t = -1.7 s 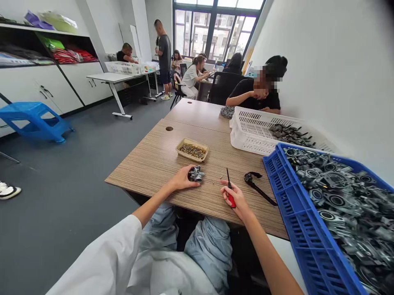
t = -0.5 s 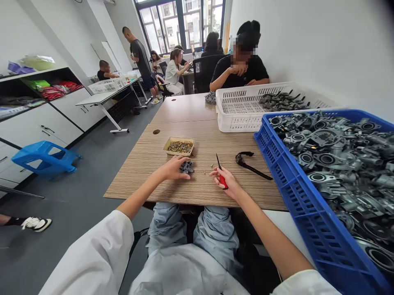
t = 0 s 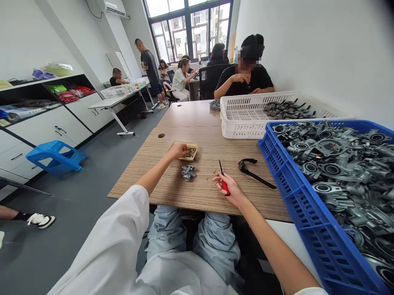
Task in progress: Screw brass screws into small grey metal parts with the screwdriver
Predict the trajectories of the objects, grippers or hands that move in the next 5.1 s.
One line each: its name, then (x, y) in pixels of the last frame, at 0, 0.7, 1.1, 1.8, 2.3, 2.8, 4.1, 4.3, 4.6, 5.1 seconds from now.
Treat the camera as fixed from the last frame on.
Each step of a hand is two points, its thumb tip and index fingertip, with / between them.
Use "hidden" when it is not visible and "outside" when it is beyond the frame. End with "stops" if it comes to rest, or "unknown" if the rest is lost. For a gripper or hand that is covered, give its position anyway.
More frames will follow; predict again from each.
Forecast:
left hand: (187, 152)/(187, 152) (189, 152)/(189, 152) (185, 149)/(185, 149) (177, 149)/(177, 148) (176, 149)/(175, 149) (175, 150)/(176, 149) (177, 152)/(180, 153) (178, 153)/(181, 152) (182, 148)/(182, 149) (191, 160)/(190, 160)

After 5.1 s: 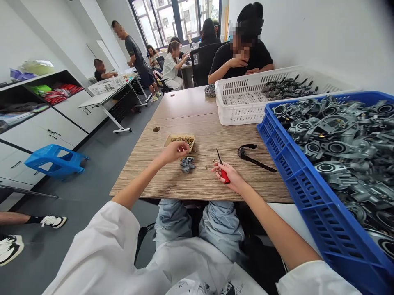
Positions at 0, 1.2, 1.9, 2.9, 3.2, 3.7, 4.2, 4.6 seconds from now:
red-handled screwdriver: (222, 169) (222, 168) (222, 169) (218, 158) (218, 146) (204, 159) (188, 180) (191, 181)
left hand: (188, 151)/(188, 152) (189, 162)/(191, 162) (191, 161)/(191, 161) (187, 169)/(187, 170) (173, 180)/(173, 181) (170, 178)/(171, 178) (177, 184)/(179, 182) (179, 182)/(181, 179)
right hand: (217, 163)/(216, 165) (216, 163)/(216, 165) (216, 163)/(216, 165) (212, 159)/(213, 161) (214, 149)/(215, 148) (196, 160)/(199, 163) (176, 182)/(182, 184) (179, 184)/(183, 184)

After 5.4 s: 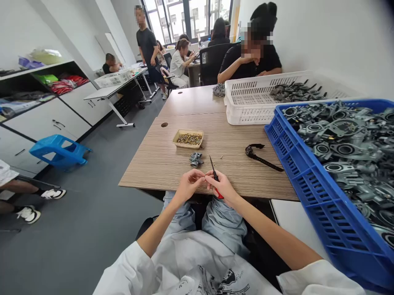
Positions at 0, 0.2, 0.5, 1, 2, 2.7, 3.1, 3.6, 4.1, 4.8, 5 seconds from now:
red-handled screwdriver: (215, 177) (219, 174) (223, 172) (223, 171) (223, 164) (222, 167) stops
left hand: (207, 178)/(205, 178) (203, 164)/(204, 164) (199, 154)/(201, 156) (198, 157)/(200, 159) (196, 159)/(191, 152) (196, 162)/(195, 152) stops
right hand: (204, 176)/(206, 176) (211, 170)/(212, 173) (215, 169)/(215, 171) (215, 169)/(215, 170) (218, 170)/(218, 162) (224, 168)/(226, 169) stops

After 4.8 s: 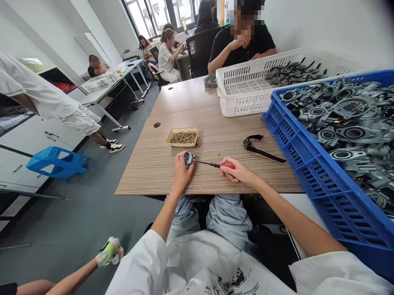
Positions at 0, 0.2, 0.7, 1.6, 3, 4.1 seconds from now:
red-handled screwdriver: (217, 166) (218, 166) (217, 167) (218, 169) (216, 175) (221, 166)
right hand: (219, 167)/(222, 167) (220, 167)/(223, 167) (219, 167)/(223, 170) (219, 174)/(224, 170) (220, 178)/(221, 177) (226, 171)/(225, 166)

